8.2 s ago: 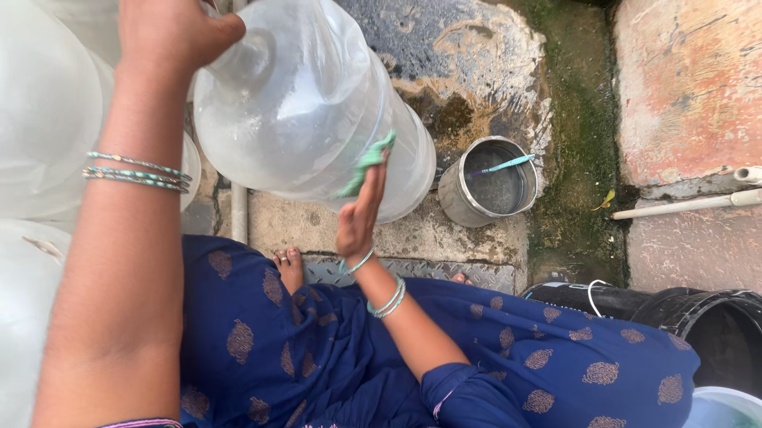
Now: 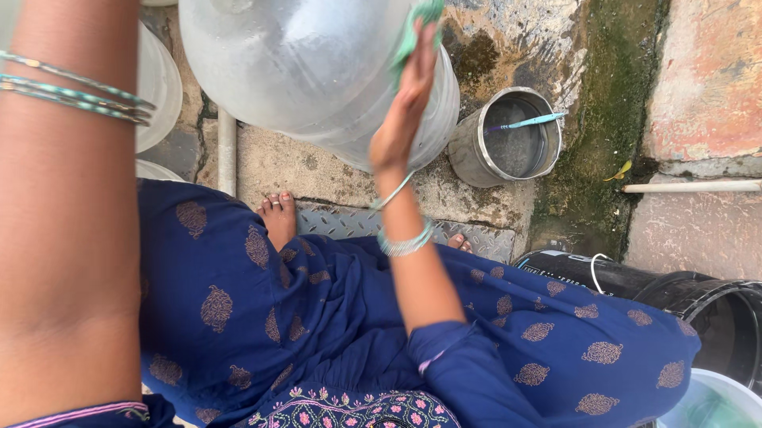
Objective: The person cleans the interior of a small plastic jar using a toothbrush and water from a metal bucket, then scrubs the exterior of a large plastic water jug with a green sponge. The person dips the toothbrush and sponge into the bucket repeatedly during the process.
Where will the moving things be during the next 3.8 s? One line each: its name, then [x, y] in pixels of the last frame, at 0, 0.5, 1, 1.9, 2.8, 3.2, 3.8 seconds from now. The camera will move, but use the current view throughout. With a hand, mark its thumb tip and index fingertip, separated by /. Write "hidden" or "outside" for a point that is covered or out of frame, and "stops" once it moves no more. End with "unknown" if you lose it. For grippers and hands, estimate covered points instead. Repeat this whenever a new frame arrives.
large clear plastic water jug: hidden hidden [361, 75] [321, 55] [324, 54] [315, 70] [323, 74]
green sponge: [413, 38] [454, 117] [479, 166] [460, 61] [479, 106] [487, 124] hidden
small metal bucket: [507, 138] [507, 138] [507, 138] [507, 138] [507, 138] [507, 138] [531, 143]
right hand: [417, 85]/[427, 19] [461, 95]/[462, 100] [460, 132]/[469, 131] [492, 50]/[440, 29] [461, 99]/[431, 94] [493, 111]/[499, 104] [538, 178]/[543, 173]

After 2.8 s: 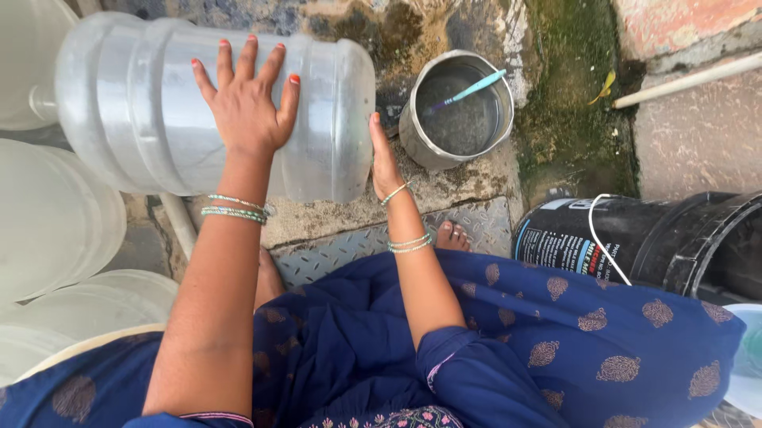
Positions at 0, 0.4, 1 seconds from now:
large clear plastic water jug: [214, 109] [220, 124] [230, 124]
green sponge: [408, 86] [425, 102] hidden
small metal bucket: [457, 111] [457, 111] [487, 96]
left hand: [305, 59]/[289, 25] [309, 44]/[286, 11] [322, 55]/[299, 19]
right hand: [379, 93]/[358, 91] [425, 86]/[430, 75] [509, 130]/[512, 123]

